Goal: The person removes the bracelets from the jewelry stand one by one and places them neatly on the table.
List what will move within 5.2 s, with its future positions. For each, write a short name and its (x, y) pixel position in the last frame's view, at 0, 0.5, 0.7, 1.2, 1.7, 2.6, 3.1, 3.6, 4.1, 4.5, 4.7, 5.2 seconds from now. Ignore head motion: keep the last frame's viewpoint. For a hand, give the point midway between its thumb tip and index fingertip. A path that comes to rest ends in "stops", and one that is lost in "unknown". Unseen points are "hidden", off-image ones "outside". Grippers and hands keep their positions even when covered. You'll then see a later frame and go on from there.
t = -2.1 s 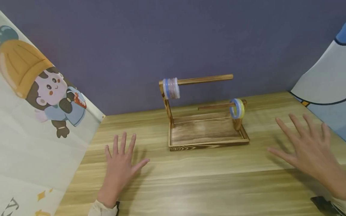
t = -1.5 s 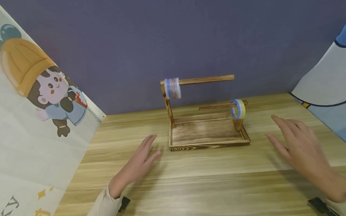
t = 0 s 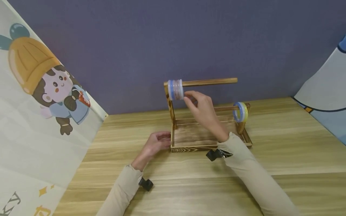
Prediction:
white bangle: (181, 89) (183, 90) (186, 88) (190, 84) (200, 85) (228, 84) (247, 84) (262, 94) (261, 107) (258, 116) (256, 118) (252, 122)
right hand: (185, 95) (186, 97) (188, 95) (191, 91) (202, 92) (231, 90) (253, 90) (273, 96) (272, 103) (270, 112) (268, 115) (262, 121)

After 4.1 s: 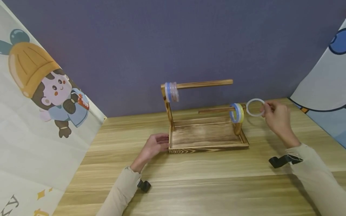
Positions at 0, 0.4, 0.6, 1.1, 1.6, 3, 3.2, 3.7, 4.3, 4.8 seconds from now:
white bangle: (256, 107) (254, 116) (253, 119) (248, 123) stops
right hand: (267, 104) (265, 113) (264, 115) (259, 122) (257, 124) (260, 114) (261, 107) (252, 95) (224, 93) (196, 95)

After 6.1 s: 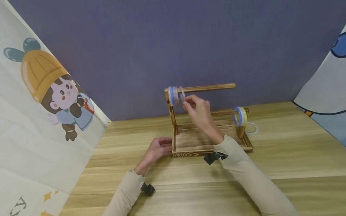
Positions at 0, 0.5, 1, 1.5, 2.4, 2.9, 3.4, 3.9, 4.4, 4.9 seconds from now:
translucent pale pink bangle: (182, 95) (187, 92) (199, 89) (213, 88) (244, 88) (259, 97) (265, 107) (265, 120) (267, 124) (268, 126)
right hand: (184, 101) (189, 98) (200, 96) (216, 95) (247, 93) (267, 99) (277, 103) (278, 115) (279, 120) (280, 127)

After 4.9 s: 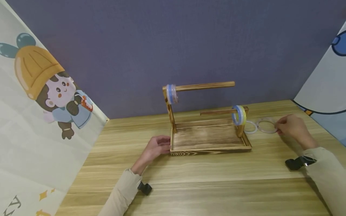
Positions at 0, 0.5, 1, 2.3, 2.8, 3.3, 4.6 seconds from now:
right hand: (280, 126) (279, 127) (279, 127) (263, 102) (232, 99) (209, 97) (180, 99)

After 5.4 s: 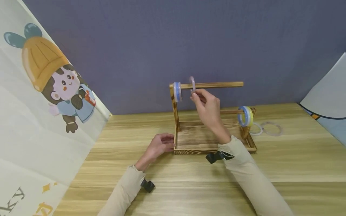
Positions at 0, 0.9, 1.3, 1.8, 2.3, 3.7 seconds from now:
translucent mauve bangle: (193, 86) (205, 85) (214, 86) (228, 85) (246, 85) (285, 111)
right hand: (193, 92) (207, 91) (217, 93) (232, 93) (249, 91) (303, 108)

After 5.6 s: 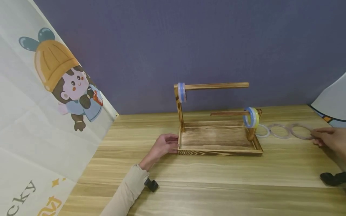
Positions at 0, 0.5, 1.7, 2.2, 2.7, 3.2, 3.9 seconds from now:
right hand: (321, 130) (320, 131) (307, 118) (287, 109) (258, 105) (224, 102) (195, 96)

